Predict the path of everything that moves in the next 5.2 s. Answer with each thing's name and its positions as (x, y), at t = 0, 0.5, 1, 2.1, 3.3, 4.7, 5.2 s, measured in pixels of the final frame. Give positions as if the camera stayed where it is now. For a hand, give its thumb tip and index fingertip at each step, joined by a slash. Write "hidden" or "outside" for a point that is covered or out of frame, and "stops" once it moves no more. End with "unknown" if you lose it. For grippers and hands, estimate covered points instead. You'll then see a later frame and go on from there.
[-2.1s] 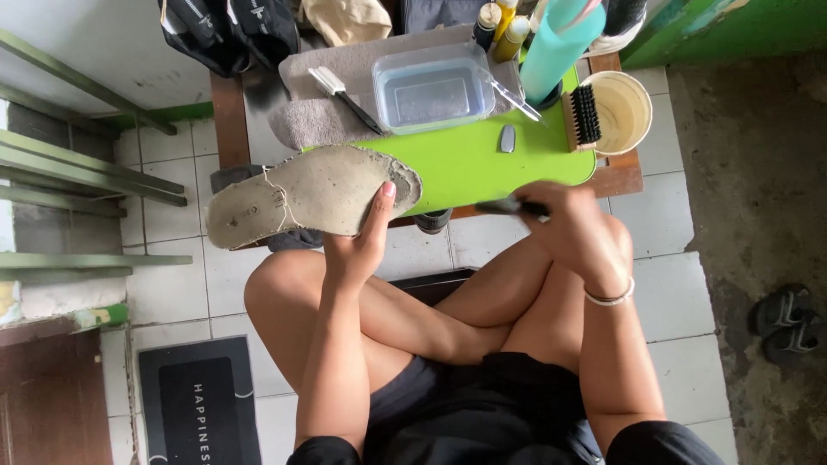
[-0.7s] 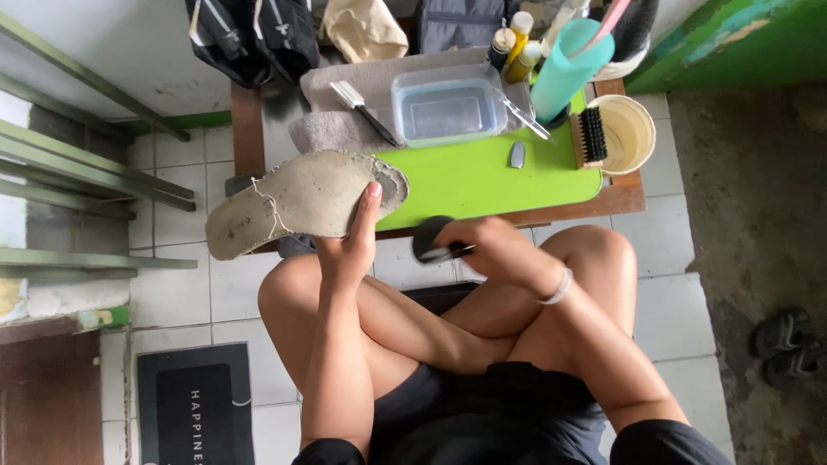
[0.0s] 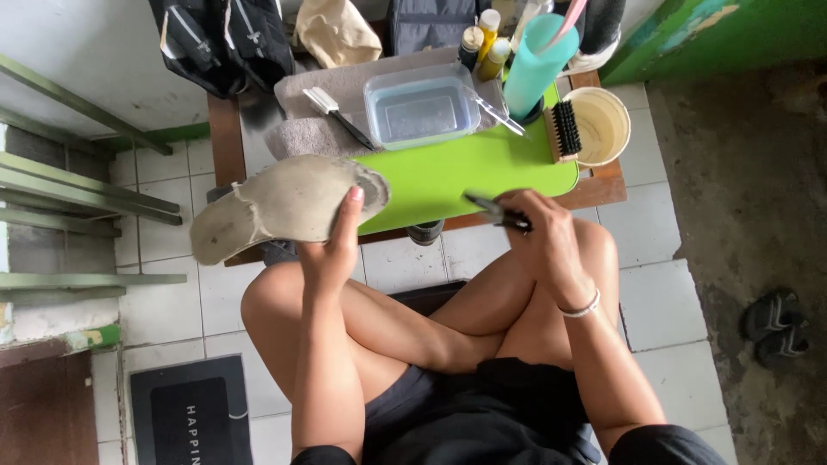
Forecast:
worn beige insole: (289, 204) (243, 208) (268, 206) (329, 205) (342, 203) (355, 103) (332, 144)
black thread snips: (504, 216) (459, 239) (469, 232) (480, 145) (475, 185) (518, 163) (463, 183)
round black sponge: (486, 204) (429, 230) (445, 236) hidden (513, 167) stops
left hand: (358, 193)/(327, 170) (312, 182)/(270, 174) (339, 194)/(308, 177) (408, 214)/(400, 184) (432, 221)/(431, 202) (443, 188)/(431, 163) (409, 188)/(392, 166)
right hand: (505, 226)/(500, 207) (454, 244)/(441, 231) (465, 246)/(462, 225) (471, 151)/(452, 154) (427, 190)/(435, 184) (493, 160)/(483, 173) (448, 188)/(446, 153)

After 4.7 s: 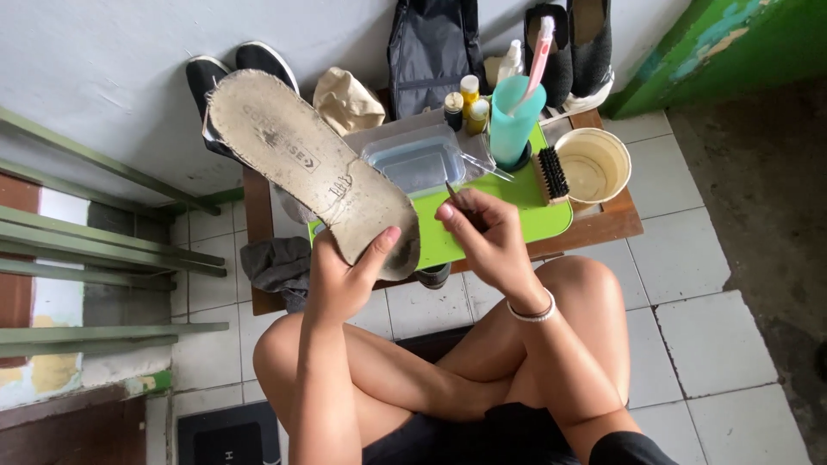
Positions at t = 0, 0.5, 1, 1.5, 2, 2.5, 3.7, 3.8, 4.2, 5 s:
worn beige insole: (317, 174) (312, 205) (317, 207) (316, 208) (318, 208) (312, 210) (327, 212) (328, 211) (322, 214) (329, 211)
black thread snips: (464, 208) (420, 229) (415, 234) (417, 233) (420, 234) (426, 234) (426, 234) (428, 234) (436, 234) (427, 232)
left hand: (395, 235)/(388, 215) (378, 236)/(366, 218) (381, 236)/(371, 222) (384, 236)/(376, 229) (389, 235)/(381, 239) (383, 237)/(372, 227) (400, 244)/(393, 232) (400, 244)/(394, 231) (397, 245)/(388, 234) (405, 242)/(403, 233)
right hand: (440, 208)/(436, 219) (407, 234)/(404, 205) (403, 235)/(403, 216) (404, 232)/(401, 216) (408, 229)/(405, 218) (414, 232)/(416, 218) (415, 232)/(415, 217) (417, 230)/(417, 218) (424, 232)/(426, 218) (416, 229)/(418, 210)

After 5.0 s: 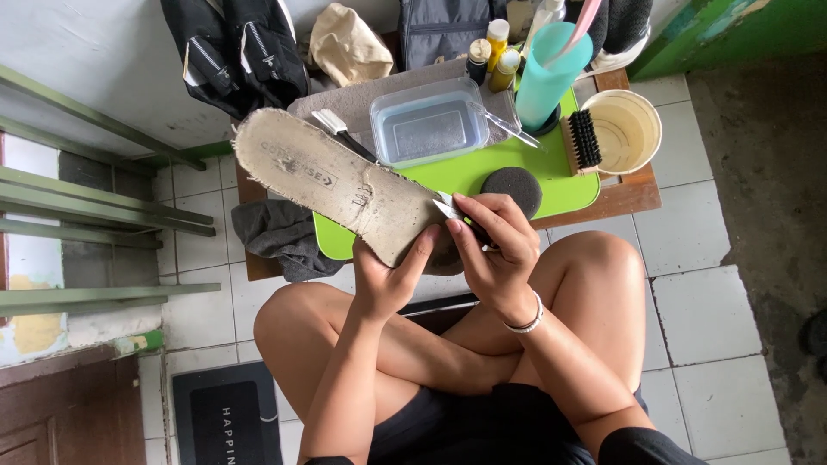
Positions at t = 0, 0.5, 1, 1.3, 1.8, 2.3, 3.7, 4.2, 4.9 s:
black thread snips: (464, 218) (464, 217) (481, 212) (464, 219) (468, 221) (482, 212) (475, 214) stops
left hand: (438, 230)/(435, 217) (440, 231)/(437, 217) (422, 232)/(408, 210) (421, 229)/(411, 214) (420, 232)/(411, 212) (438, 238)/(433, 215) (412, 224)/(399, 211) (422, 223)/(412, 218) (424, 218)/(419, 221)

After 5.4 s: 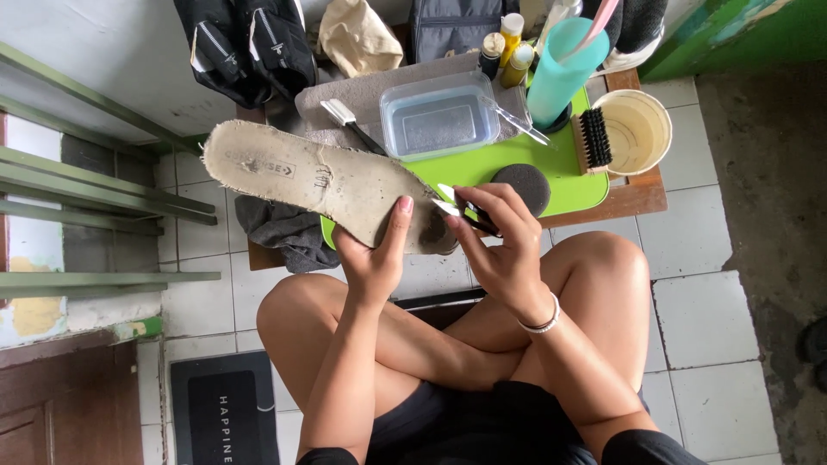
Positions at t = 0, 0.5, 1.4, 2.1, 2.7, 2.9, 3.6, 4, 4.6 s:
worn beige insole: (329, 183) (331, 181) (328, 182) (334, 181) (373, 182) (389, 184) (378, 208) stops
black thread snips: (464, 211) (462, 211) (471, 228) (481, 212) (493, 201) (493, 206) (478, 212) (490, 196) (471, 214)
left hand: (414, 207)/(400, 197) (416, 202)/(410, 208) (409, 207)/(395, 194) (429, 213)/(406, 194) (462, 228)/(447, 219) (453, 233)/(430, 199) (409, 204)/(395, 181) (404, 205)/(386, 182) (416, 209)/(402, 191)
right hand: (449, 212)/(455, 188) (449, 209)/(454, 192) (457, 224)/(466, 204) (452, 209)/(471, 191) (463, 209)/(484, 180) (465, 213)/(484, 187) (455, 221)/(467, 198) (482, 202)/(484, 181) (454, 219)/(460, 194)

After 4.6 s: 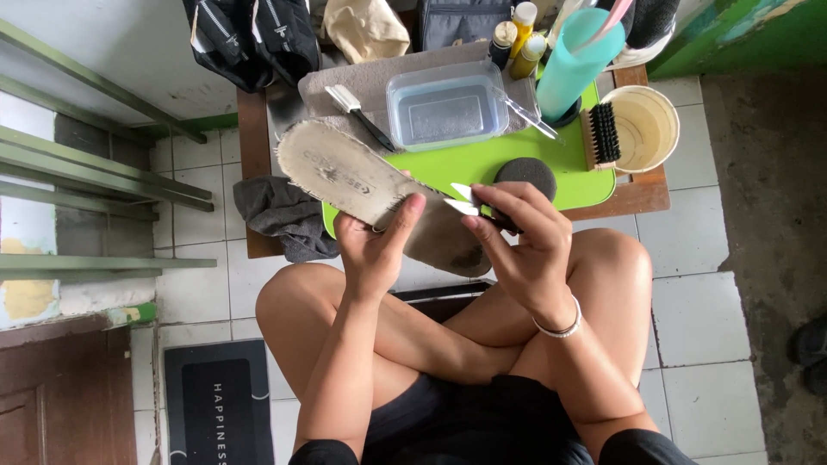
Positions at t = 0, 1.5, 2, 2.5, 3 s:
worn beige insole: (382, 198) (392, 202) stops
left hand: (423, 202)/(409, 184) (442, 209)/(437, 196) (442, 214)/(438, 202) (445, 217)/(439, 209) (441, 214)/(435, 203)

